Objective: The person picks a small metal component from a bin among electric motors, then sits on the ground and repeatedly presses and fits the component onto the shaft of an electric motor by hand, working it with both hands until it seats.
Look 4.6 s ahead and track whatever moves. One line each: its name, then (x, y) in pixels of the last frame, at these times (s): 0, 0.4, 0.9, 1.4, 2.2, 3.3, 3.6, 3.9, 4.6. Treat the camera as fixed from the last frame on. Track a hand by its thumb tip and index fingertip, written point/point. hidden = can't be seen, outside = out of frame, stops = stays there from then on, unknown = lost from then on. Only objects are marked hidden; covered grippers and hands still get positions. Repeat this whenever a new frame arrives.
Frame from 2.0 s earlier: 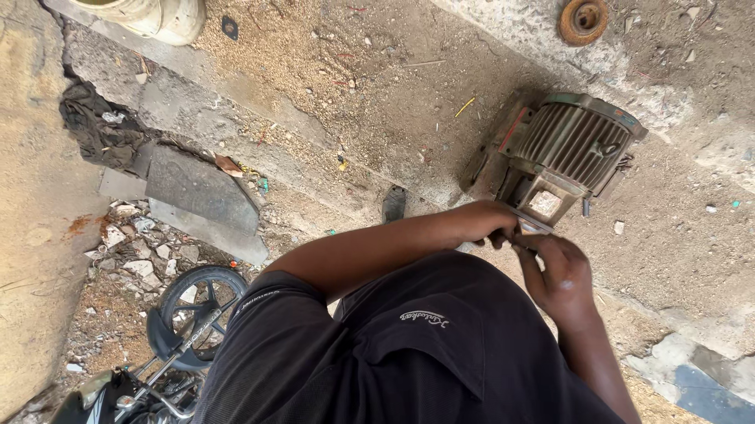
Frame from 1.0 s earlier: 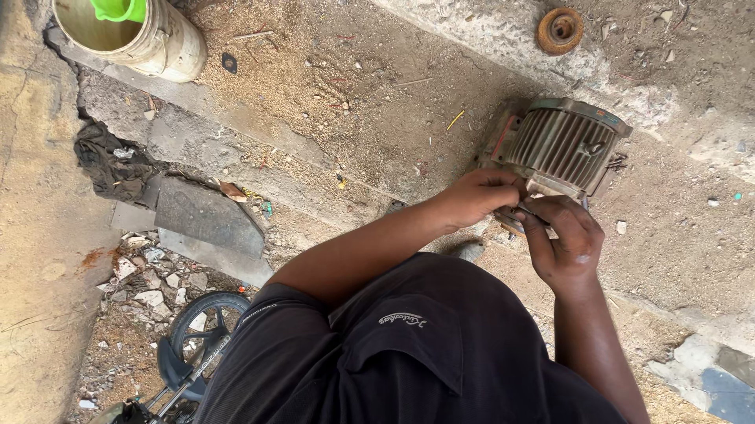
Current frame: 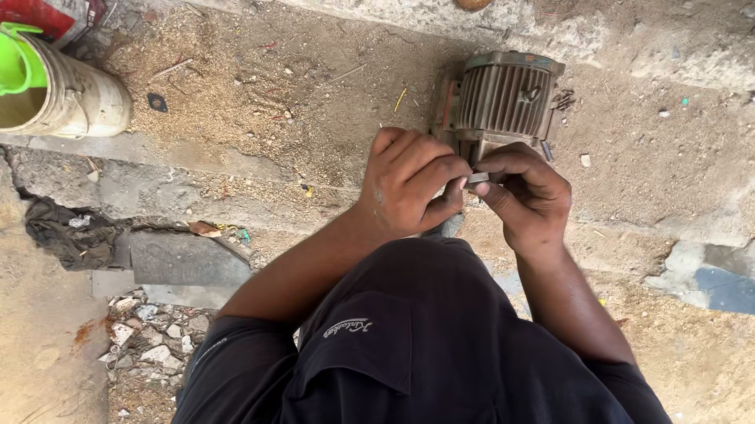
small silver metal ring: (478, 178) (484, 179) (485, 177) (489, 179) (499, 183) (670, 196) (702, 202) (720, 198) (706, 201)
left hand: (462, 182)/(461, 170) (469, 179)/(470, 165) (470, 178)/(473, 165) (477, 182)/(478, 171) (488, 187)/(482, 174) (671, 202)/(665, 195) (706, 204)/(709, 199) (716, 203)/(714, 199) (720, 205)/(722, 194)
right hand: (478, 189)/(485, 169) (484, 189)/(492, 173) (485, 187)/(493, 171) (488, 187)/(498, 172) (495, 192)/(507, 180) (649, 203)/(676, 195) (676, 206)/(705, 200) (700, 198)/(727, 200) (700, 209)/(721, 201)

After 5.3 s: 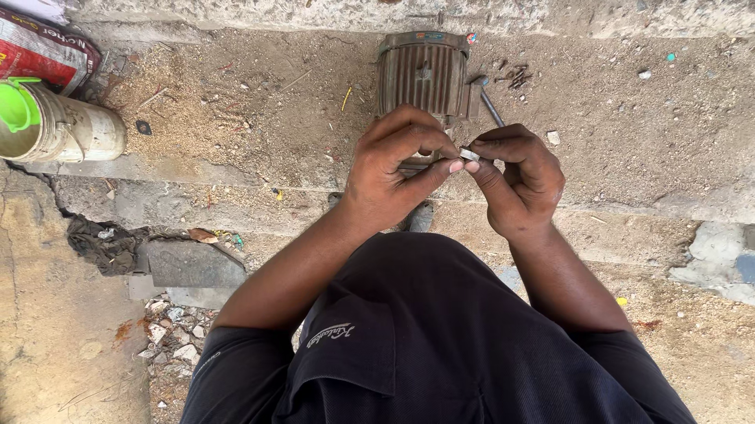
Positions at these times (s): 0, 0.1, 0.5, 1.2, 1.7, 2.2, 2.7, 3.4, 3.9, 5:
small silver metal ring: (470, 154) (469, 154) (466, 146) (468, 144) (462, 151) (452, 170) (443, 182) (454, 185) (447, 184) (345, 189)
left hand: (460, 166)/(451, 154) (461, 166)/(452, 154) (454, 160)/(441, 154) (461, 157)/(460, 137) (456, 155)/(457, 139) (449, 184)/(442, 173) (432, 183)/(430, 178) (442, 186)/(444, 179) (435, 187)/(438, 177) (338, 188)/(340, 185)
right hand: (469, 161)/(483, 154) (469, 161)/(482, 152) (467, 155)/(480, 145) (476, 152)/(476, 145) (466, 163)/(475, 148) (448, 182)/(453, 164) (451, 192)/(454, 183) (465, 193)/(470, 180) (459, 192)/(463, 178) (348, 198)/(349, 190)

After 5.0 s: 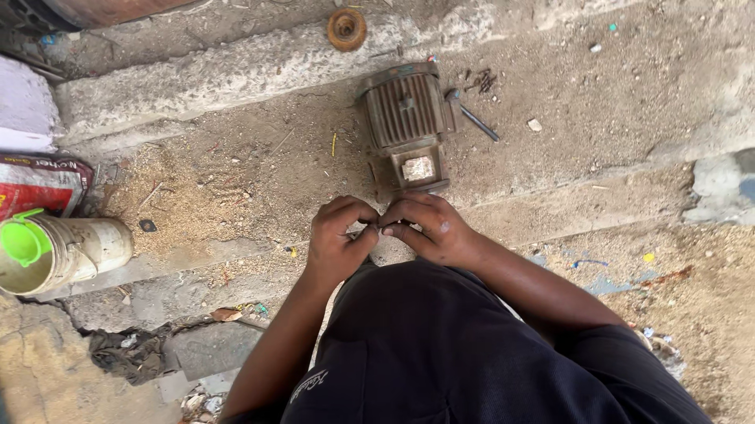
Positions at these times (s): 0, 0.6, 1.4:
small silver metal ring: (380, 226) (322, 239) (321, 233)
left hand: (372, 227)/(373, 224) (318, 237)/(322, 232) (302, 229)/(318, 222)
right hand: (387, 234)/(386, 226) (327, 244)/(322, 233) (329, 250)/(330, 227)

